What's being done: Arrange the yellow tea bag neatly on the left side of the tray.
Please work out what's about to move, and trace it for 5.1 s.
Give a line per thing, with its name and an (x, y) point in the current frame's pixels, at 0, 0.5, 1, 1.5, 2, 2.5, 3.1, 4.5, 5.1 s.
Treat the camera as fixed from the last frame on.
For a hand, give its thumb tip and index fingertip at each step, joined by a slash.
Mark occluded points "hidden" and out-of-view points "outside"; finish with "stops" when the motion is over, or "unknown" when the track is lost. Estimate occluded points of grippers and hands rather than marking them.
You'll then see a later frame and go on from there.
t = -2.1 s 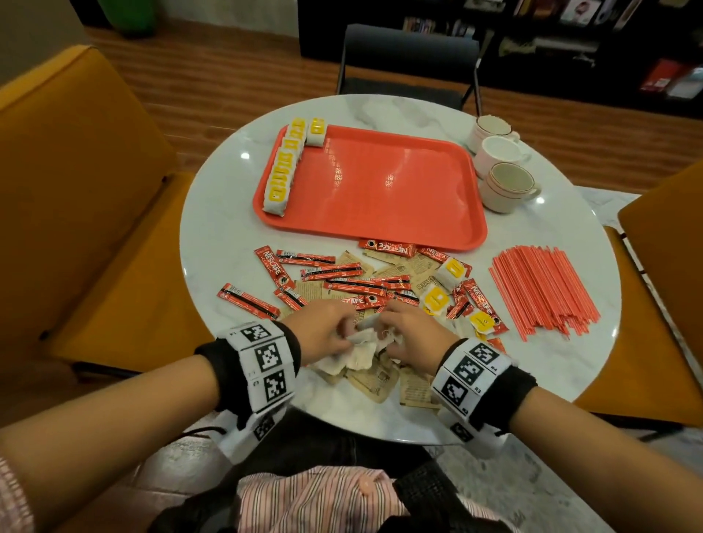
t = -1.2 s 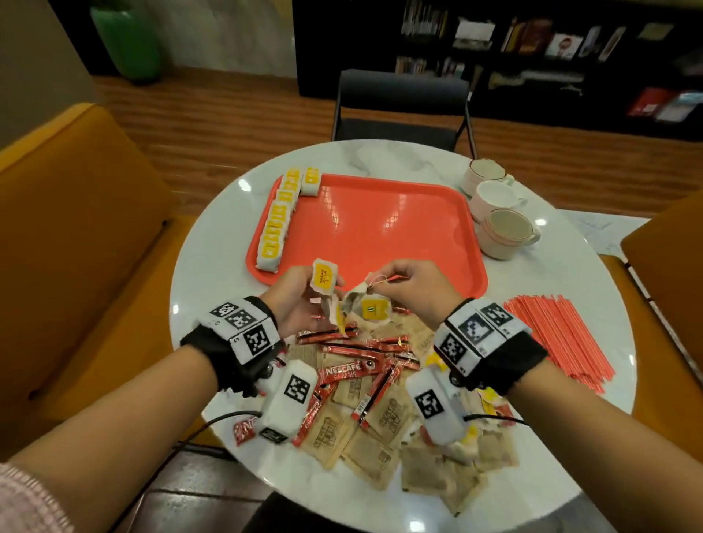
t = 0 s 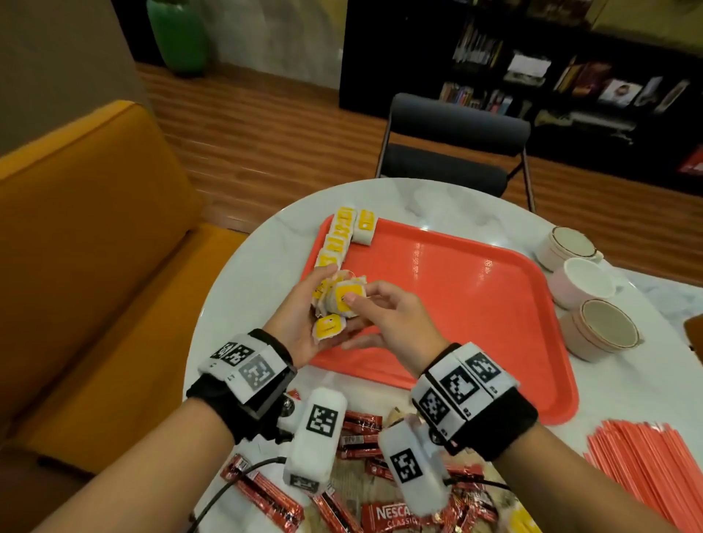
bunch of yellow tea bags: (327, 311) (305, 276) (333, 231) (314, 226) (308, 221) (305, 223) (321, 230) (297, 231) (287, 232)
yellow tea bag: (348, 296) (343, 253) (362, 236) (364, 250) (361, 238) (361, 238) hidden (362, 225) (362, 225)
yellow tea bag: hidden hidden hidden hidden hidden hidden (330, 243) (361, 248) (360, 245)
left hand: (344, 265)/(365, 275) (330, 243)/(338, 256) (362, 235)/(356, 235) (338, 217)/(332, 228) (332, 212)/(323, 220) (330, 213)/(324, 221) (343, 221)/(346, 229) (323, 221)/(322, 229) (312, 220)/(311, 226)
right hand: (341, 295)/(346, 299) (344, 246)/(349, 246) (358, 233)/(359, 229) (364, 242)/(368, 240) (364, 224)/(365, 225) (370, 221)/(369, 222) (337, 238)/(335, 224) (361, 238)/(363, 241) (363, 235)/(368, 235)

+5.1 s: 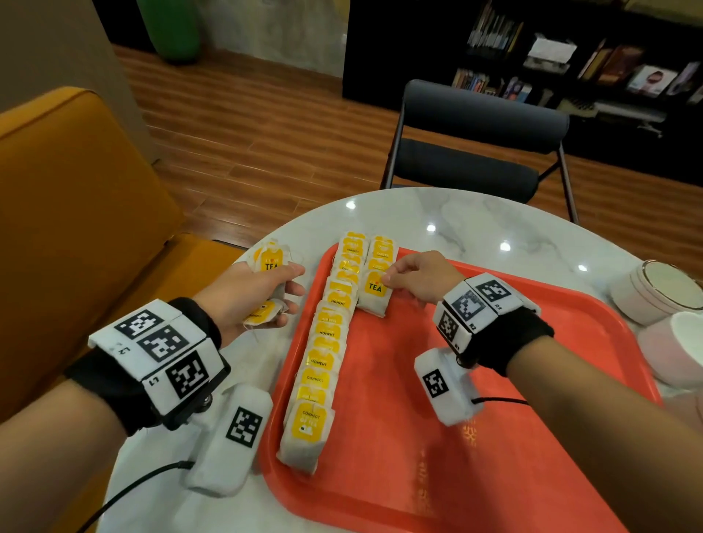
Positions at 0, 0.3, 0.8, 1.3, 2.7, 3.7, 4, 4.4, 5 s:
bunch of yellow tea bags: (268, 281) (270, 283) (280, 288) (297, 293) (303, 313) (320, 308) (323, 308) (329, 320) (331, 298)
yellow tea bag: hidden hidden hidden hidden (341, 294) (362, 291) (373, 307) (378, 332) (376, 304)
left hand: (306, 263)/(305, 268) (308, 267)/(306, 272) (314, 272)/(312, 282) (328, 273)/(335, 302) (337, 226)/(353, 289) (367, 274)/(359, 274) (376, 306)/(361, 306) (383, 329)/(365, 329) (379, 298)/(353, 298)
right hand: (379, 276)/(387, 279) (378, 271)/(386, 274) (379, 267)/(384, 269) (362, 295)/(369, 276) (354, 294)/(351, 291) (372, 276)/(389, 277) (378, 285)/(382, 292) (384, 272)/(389, 282) (380, 314)/(365, 309)

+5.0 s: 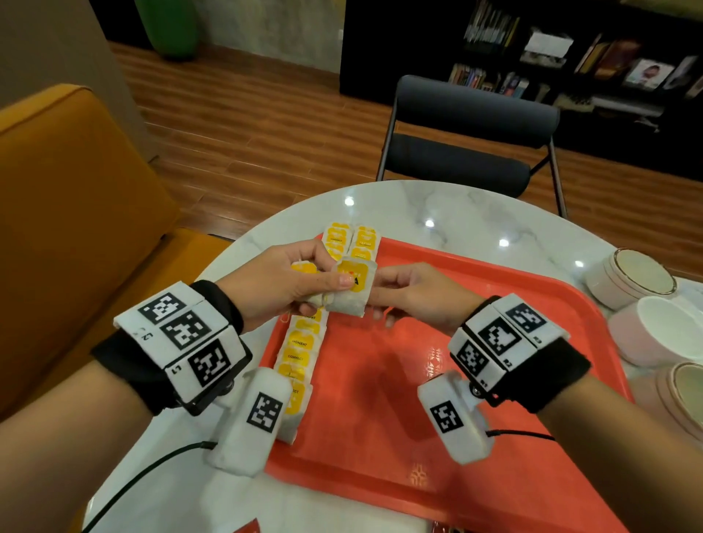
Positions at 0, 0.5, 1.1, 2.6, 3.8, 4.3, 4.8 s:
bunch of yellow tea bags: (308, 279) (311, 287) (284, 286) hidden hidden hidden hidden
yellow tea bag: (351, 286) (354, 302) (352, 294) hidden (353, 280) stops
yellow tea bag: hidden hidden hidden (334, 300) (353, 323) (352, 299) (350, 298)
yellow tea bag: hidden hidden hidden hidden (302, 309) (293, 293) (286, 290)
left hand: (353, 280)/(328, 279) (350, 278)/(344, 280) (315, 259)/(312, 265) (337, 310)/(357, 303) (332, 316)/(341, 313) (321, 296)/(332, 292) (316, 292)/(324, 285)
right hand: (357, 296)/(344, 291) (361, 284)/(364, 283) (356, 273)/(356, 275) (333, 292)/(334, 282) (354, 315)/(359, 311) (353, 283)/(357, 279) (352, 281)/(361, 277)

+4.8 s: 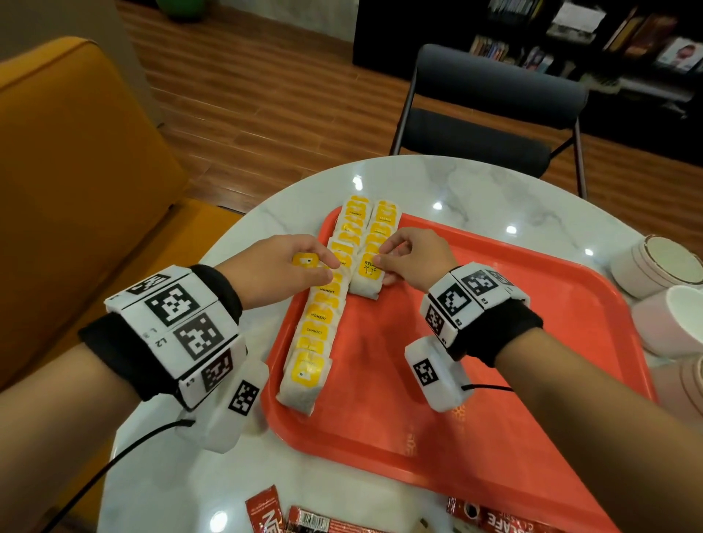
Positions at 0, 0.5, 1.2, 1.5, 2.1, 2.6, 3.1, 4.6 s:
yellow tea bag: (306, 262) (306, 264) (315, 264) (322, 268) (349, 276) (356, 305) (352, 334) (366, 282)
left hand: (337, 266)/(345, 258) (319, 265)/(336, 250) (327, 262)/(343, 248) (332, 270)/(337, 245) (357, 280)/(368, 255) (360, 293)/(351, 290) (348, 328)/(353, 316) (323, 258)/(331, 249)
right hand: (371, 257)/(381, 253) (400, 273)/(389, 281) (365, 283)/(383, 294) (368, 273)/(387, 292) (354, 285)/(362, 287) (364, 296)/(360, 291) (372, 295)/(367, 298) (367, 263)/(372, 259)

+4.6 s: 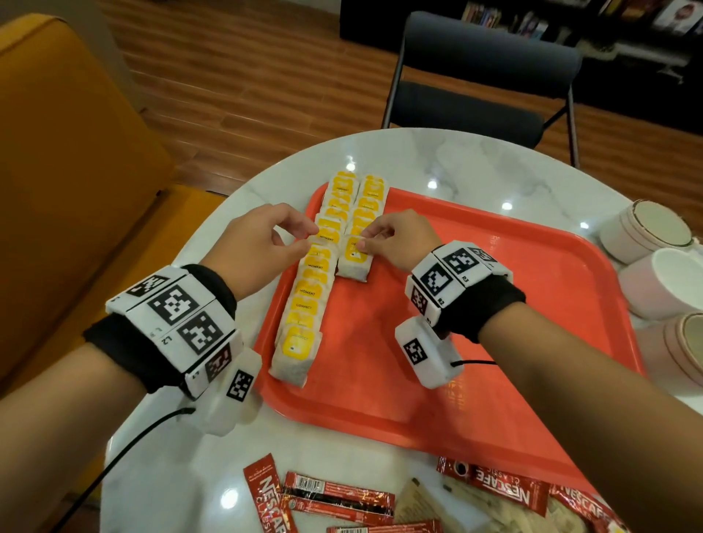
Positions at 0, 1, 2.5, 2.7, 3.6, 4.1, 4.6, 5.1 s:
left hand: (310, 233)/(316, 224) (316, 274)/(322, 257) outside outside outside outside outside outside
right hand: (356, 238)/(360, 234) (474, 302)/(491, 302) outside outside outside outside outside outside

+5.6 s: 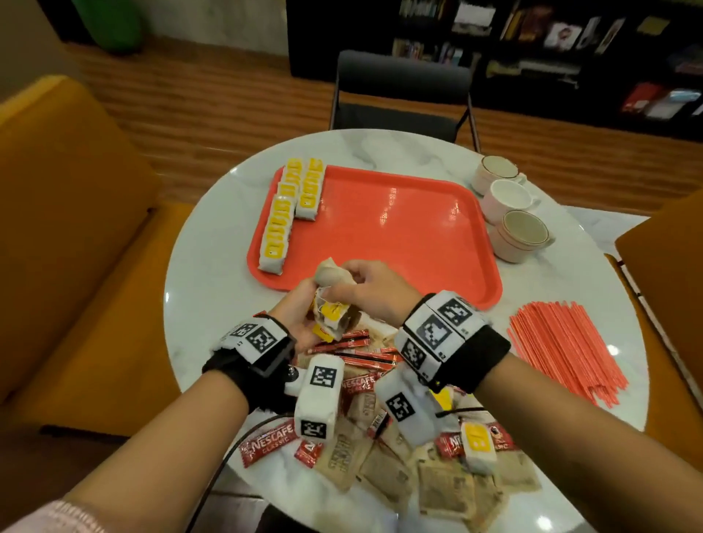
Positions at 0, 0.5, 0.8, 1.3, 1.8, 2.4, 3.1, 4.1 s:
bunch of yellow tea bags: (333, 302) (291, 288) (290, 284) (282, 291) (283, 300) (278, 316) (276, 271) (254, 231)
yellow tea bag: hidden hidden hidden (348, 312) (318, 308) (331, 282) (312, 246) (305, 219)
left hand: (335, 262)/(360, 286) (296, 252)/(325, 265) (300, 249)/(328, 267) (296, 252)/(302, 271) (307, 260)/(300, 271) (308, 279)/(308, 311) (305, 233)/(307, 239) (277, 196)/(277, 201)
right hand: (318, 289)/(323, 283) (319, 253)/(304, 243) (306, 292)/(304, 276) (341, 321)/(333, 304) (336, 305)/(322, 292) (326, 278)/(330, 271) (323, 233)/(320, 222) (308, 215)/(313, 210)

